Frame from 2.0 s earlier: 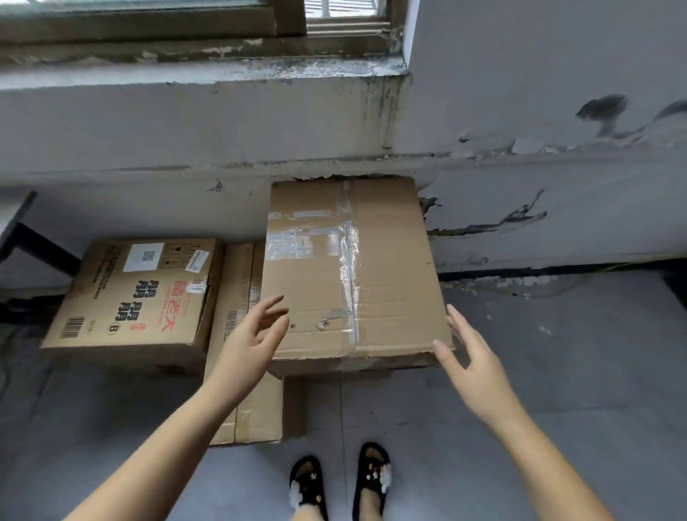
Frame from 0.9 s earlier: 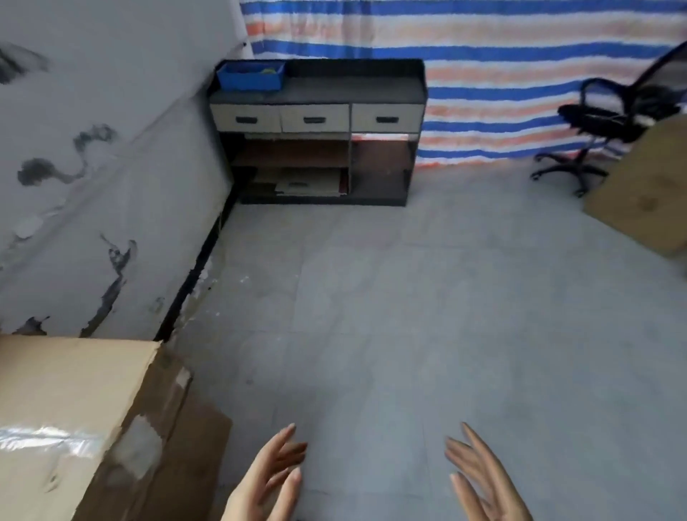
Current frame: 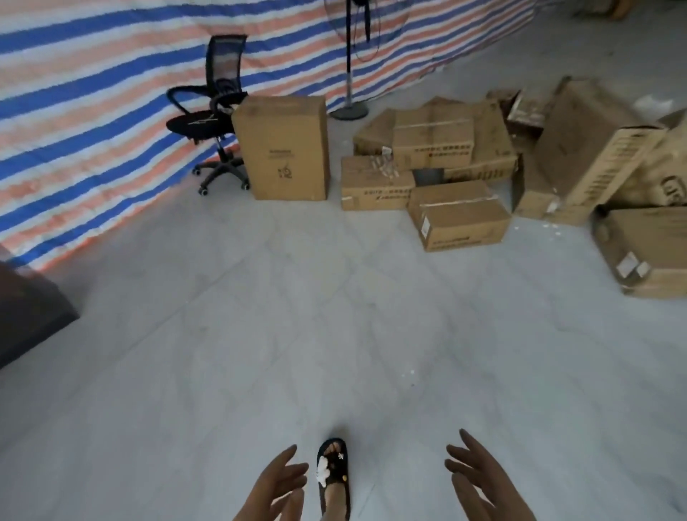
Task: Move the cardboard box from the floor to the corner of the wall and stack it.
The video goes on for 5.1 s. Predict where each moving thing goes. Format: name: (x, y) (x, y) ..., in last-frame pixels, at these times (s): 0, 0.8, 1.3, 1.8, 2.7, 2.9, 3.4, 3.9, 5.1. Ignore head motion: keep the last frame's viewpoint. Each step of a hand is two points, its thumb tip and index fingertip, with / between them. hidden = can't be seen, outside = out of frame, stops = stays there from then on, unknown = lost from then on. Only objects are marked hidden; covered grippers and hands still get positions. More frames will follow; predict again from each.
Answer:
brown cardboard box with torn tape seam: (459, 215) (459, 215) (459, 215) (459, 215) (462, 213) (462, 200) (465, 156) (473, 134) (259, 262)
left hand: (292, 498)/(314, 462) (382, 183)/(394, 156) (411, 131)/(423, 107) (423, 100)/(428, 96) (425, 189)/(421, 190) (433, 172)/(431, 176) (453, 118)/(446, 123) (473, 86)/(473, 88) (343, 203)/(359, 219)
right hand: (418, 490)/(452, 437) (463, 190)/(467, 170) (472, 145)/(476, 131) (459, 127)/(466, 125) (445, 224)/(448, 227) (462, 211)/(464, 213) (494, 152)/(496, 158) (477, 119)/(478, 125) (168, 212)/(162, 232)

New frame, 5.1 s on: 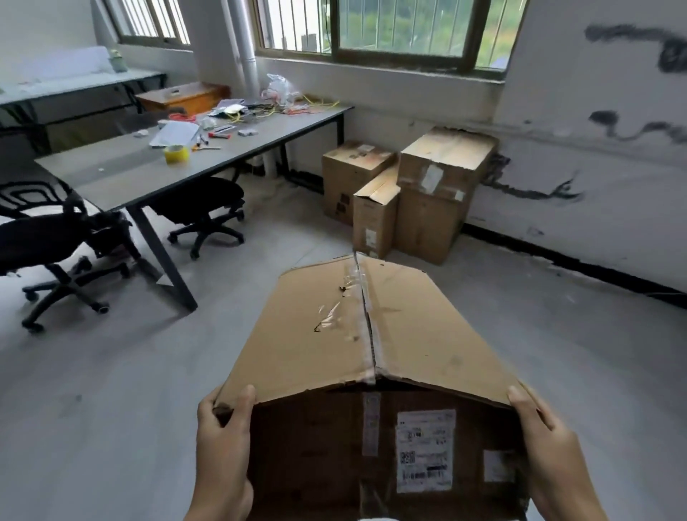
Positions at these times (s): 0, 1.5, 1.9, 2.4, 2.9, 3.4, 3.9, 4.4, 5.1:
brown cardboard box with torn tape seam: (376, 387) (453, 128) stops
left hand: (245, 380)/(230, 377) (415, 96)/(410, 97) (412, 111)/(404, 112) (414, 113)/(405, 115) (422, 101)/(423, 92) (452, 134)/(466, 125) (468, 181)/(488, 177) (501, 268)/(526, 272) outside
right hand: (507, 383)/(505, 376) (504, 112)/(511, 115) (481, 128)/(489, 129) (483, 127)/(491, 129) (465, 115)/(476, 110) (461, 138)/(484, 139) (442, 182)/(453, 200) (416, 302)/(426, 286) outside

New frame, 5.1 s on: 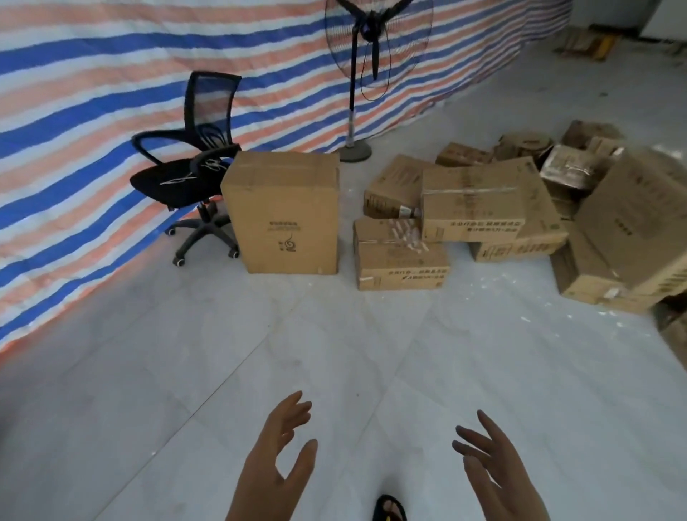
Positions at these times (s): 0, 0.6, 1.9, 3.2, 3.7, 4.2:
tall brown cardboard box: (284, 213) (284, 213) (280, 194) (240, 222) (200, 330) outside
left hand: (316, 452)/(310, 400) (308, 209)/(303, 185) (331, 186)/(319, 198) (310, 181)/(302, 182) (355, 242)/(345, 257) (433, 439)/(429, 474)
right hand: (459, 462)/(461, 419) (378, 213)/(381, 193) (327, 154)/(330, 155) (302, 114)/(288, 130) (274, 166)/(271, 161) (236, 304)/(214, 315)

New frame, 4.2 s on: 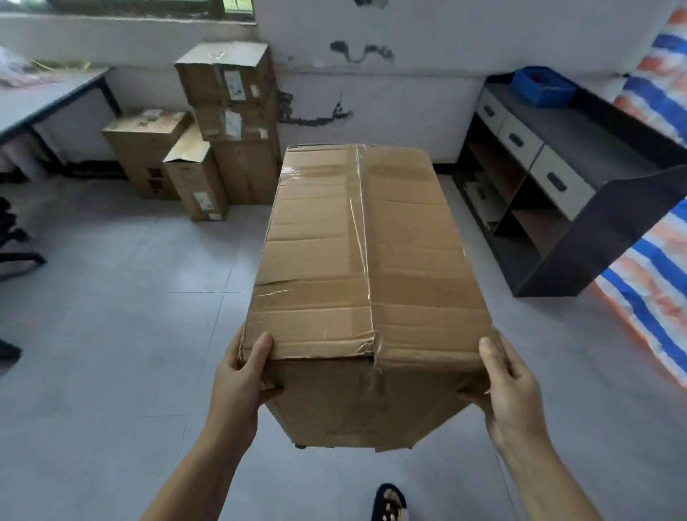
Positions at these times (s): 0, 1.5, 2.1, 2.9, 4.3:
tall brown cardboard box: (367, 295) (297, 67) (303, 89) (298, 110) (295, 96)
left hand: (268, 333)/(265, 316) (259, 74)/(256, 69) (277, 103)/(274, 103) (273, 131)/(272, 139) (280, 76)/(278, 72)
right hand: (486, 338)/(488, 323) (336, 73)/(342, 80) (334, 102)/(340, 106) (325, 133)/(329, 133) (308, 69)/(311, 63)

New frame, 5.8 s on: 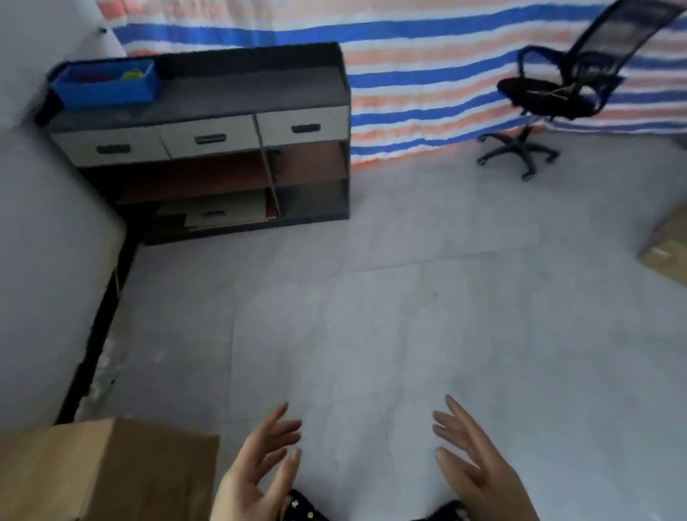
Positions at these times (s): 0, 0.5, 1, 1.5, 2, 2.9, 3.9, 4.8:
left hand: (297, 462)/(300, 414) (638, 461)/outside outside outside outside outside outside outside
right hand: (429, 457)/(431, 403) outside outside outside outside outside outside outside

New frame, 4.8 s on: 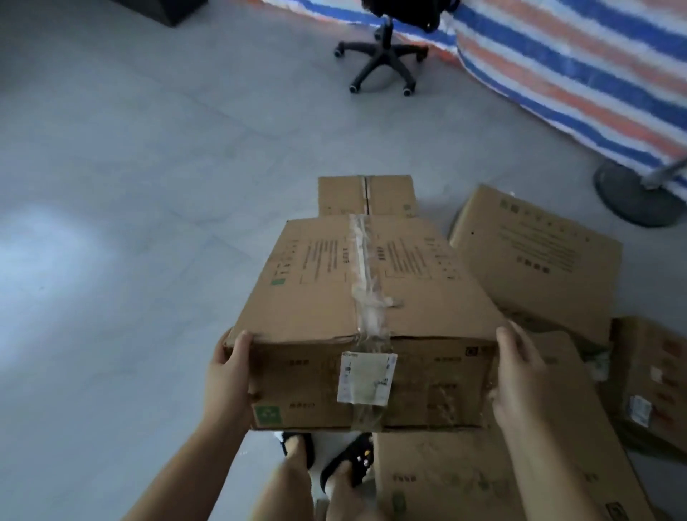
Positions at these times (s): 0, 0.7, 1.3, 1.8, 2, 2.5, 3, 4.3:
printed cardboard box with green logos: (368, 322) outside outside outside outside outside outside outside
left hand: (244, 329)/(245, 328) outside outside outside outside outside outside outside
right hand: (502, 324)/(505, 318) (53, 119)/(96, 123) outside outside outside outside outside outside

